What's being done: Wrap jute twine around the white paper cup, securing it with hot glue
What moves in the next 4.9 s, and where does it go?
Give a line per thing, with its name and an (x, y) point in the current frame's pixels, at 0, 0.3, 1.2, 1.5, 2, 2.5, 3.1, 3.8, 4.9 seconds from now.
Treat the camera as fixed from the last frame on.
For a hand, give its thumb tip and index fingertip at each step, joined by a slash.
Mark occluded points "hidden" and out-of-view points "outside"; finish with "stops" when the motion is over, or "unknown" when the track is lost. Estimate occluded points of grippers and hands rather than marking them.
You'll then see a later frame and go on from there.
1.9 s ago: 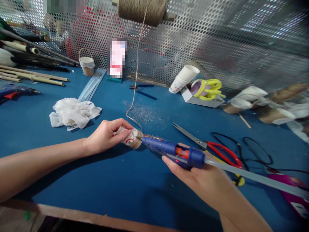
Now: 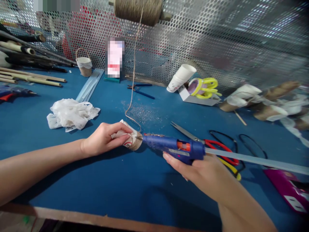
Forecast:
white paper cup partly wrapped in twine: (131, 137) (132, 138) (132, 138) (132, 138) (132, 138) (131, 137) (130, 134) (139, 155) (133, 147)
blue hot glue gun: (175, 148) (174, 142) (173, 140) (175, 141) (174, 139) (176, 124) (173, 110) (176, 113) (176, 113)
jute twine strand: (132, 90) (132, 90) (132, 90) (132, 90) (132, 90) (132, 90) (132, 90) (135, 92) (136, 96)
left hand: (126, 136)/(130, 134) (127, 139)/(131, 137) (127, 139)/(131, 136) (127, 138)/(131, 135) (127, 139)/(131, 136) (127, 138)/(131, 136) (127, 135)/(129, 134) (136, 167)/(142, 168) (132, 139)/(135, 135)
right hand: (168, 153)/(176, 170) (165, 148)/(181, 164) (164, 147)/(179, 162) (164, 148)/(176, 163) (163, 147)/(176, 160) (166, 130)/(168, 136) (174, 109)/(175, 115) (135, 133)/(129, 131) (158, 117)/(158, 120)

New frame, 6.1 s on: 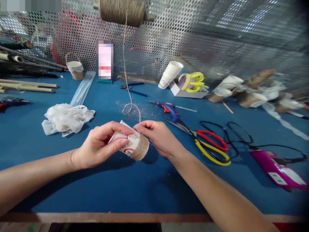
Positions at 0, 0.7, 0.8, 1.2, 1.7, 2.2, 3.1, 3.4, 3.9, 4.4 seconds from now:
white paper cup partly wrapped in twine: (132, 142) (129, 137) (129, 131) (127, 127) (124, 132) (124, 133) (121, 133) stops
jute twine strand: (130, 95) (129, 94) (129, 92) (125, 89) (124, 89) (123, 89) (122, 89) (122, 89) (122, 89) (121, 85)
left hand: (126, 140)/(130, 136) (124, 129)/(126, 124) (124, 128)/(126, 122) (125, 131)/(127, 117) (125, 132)/(130, 120) (124, 128)/(131, 126) (124, 123)/(126, 119) (124, 124)/(126, 119) (124, 124)/(127, 119) (120, 120)/(125, 118)
right hand: (133, 127)/(136, 130) (128, 133)/(130, 133) (132, 123)/(134, 128) (135, 126)/(141, 130) (131, 134)/(137, 137) (129, 137)/(137, 137) (130, 135)/(132, 128) (130, 135)/(133, 130) (130, 135)/(132, 130) (133, 135)/(131, 127)

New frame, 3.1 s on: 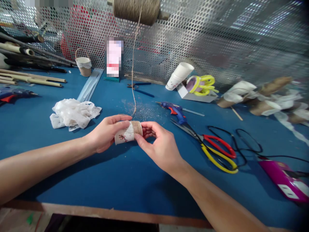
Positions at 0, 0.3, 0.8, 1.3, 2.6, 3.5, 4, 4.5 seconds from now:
white paper cup partly wrapped in twine: (128, 131) (128, 131) (128, 131) (127, 129) (132, 131) (134, 131) (134, 135) (131, 136)
left hand: (132, 122)/(133, 118) (131, 123)/(133, 118) (131, 123)/(134, 119) (127, 119)/(132, 117) (132, 128)/(138, 123) (132, 131)/(139, 121) (133, 133)/(137, 125) (134, 129)/(133, 128)
right hand: (136, 135)/(139, 128) (137, 135)/(140, 130) (137, 135)/(139, 129) (140, 134)/(139, 127) (141, 129)/(146, 119) (138, 133)/(137, 126) (135, 137)/(130, 128) (178, 112)/(179, 118)

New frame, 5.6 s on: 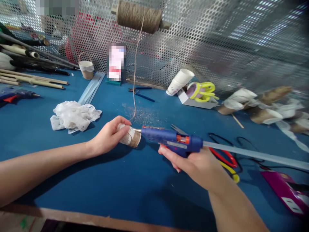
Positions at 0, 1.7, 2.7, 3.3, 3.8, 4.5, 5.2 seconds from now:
left hand: (129, 128)/(129, 127) (130, 128)/(132, 129) (130, 132)/(132, 131) (128, 133)/(132, 129) (129, 135)/(133, 130) (129, 135)/(133, 130) (129, 130)/(132, 127)
right hand: (161, 147)/(163, 154) (165, 152)/(178, 173) (164, 156)/(176, 172) (165, 150)/(185, 170) (165, 150)/(182, 166) (164, 147)/(176, 160) (165, 154)/(186, 179)

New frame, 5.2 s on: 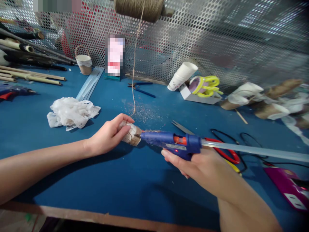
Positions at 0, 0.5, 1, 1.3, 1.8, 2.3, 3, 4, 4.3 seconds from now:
white paper cup partly wrapped in twine: (131, 134) (131, 133) (131, 133) (132, 135) (132, 136) (131, 130) (132, 131) (136, 148) (133, 137)
blue hot glue gun: (174, 143) (173, 142) (174, 141) (175, 139) (171, 134) (184, 106) (164, 106) (175, 108) (175, 108)
left hand: (129, 126)/(131, 123) (129, 125)/(132, 123) (129, 126)/(132, 123) (129, 129)/(132, 126) (129, 130)/(133, 127) (126, 128)/(130, 112) (126, 130)/(131, 113) (133, 153)/(151, 133) (130, 131)/(133, 110)
right hand: (166, 151)/(188, 176) (164, 154)/(186, 176) (163, 150)/(185, 171) (166, 146)/(183, 163) (163, 141)/(170, 151) (175, 111)/(177, 117) (151, 106)/(151, 117) (134, 111)/(121, 125) (154, 108)/(151, 112)

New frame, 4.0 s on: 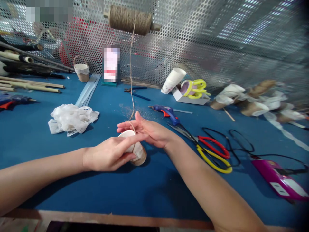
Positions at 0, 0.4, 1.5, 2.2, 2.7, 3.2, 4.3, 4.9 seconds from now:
white paper cup partly wrapped in twine: (135, 148) (132, 138) (134, 142) (135, 143) (136, 144) (134, 142) (130, 128) (128, 134)
jute twine strand: (132, 95) (133, 98) (137, 101) (137, 101) (134, 100) (134, 99) (131, 91) (130, 89)
left hand: (132, 153)/(148, 134) (128, 134)/(131, 114) (129, 137)/(134, 119) (130, 139)/(135, 120) (129, 142)/(137, 123) (127, 140)/(134, 122) (126, 130)/(128, 114) (127, 129)/(134, 126)
right hand: (132, 115)/(120, 128) (149, 111)/(147, 115) (149, 111)/(147, 115) (147, 112)/(146, 116) (140, 118)/(139, 122) (131, 127)/(133, 131) (143, 120)/(143, 130) (135, 139)/(139, 143)

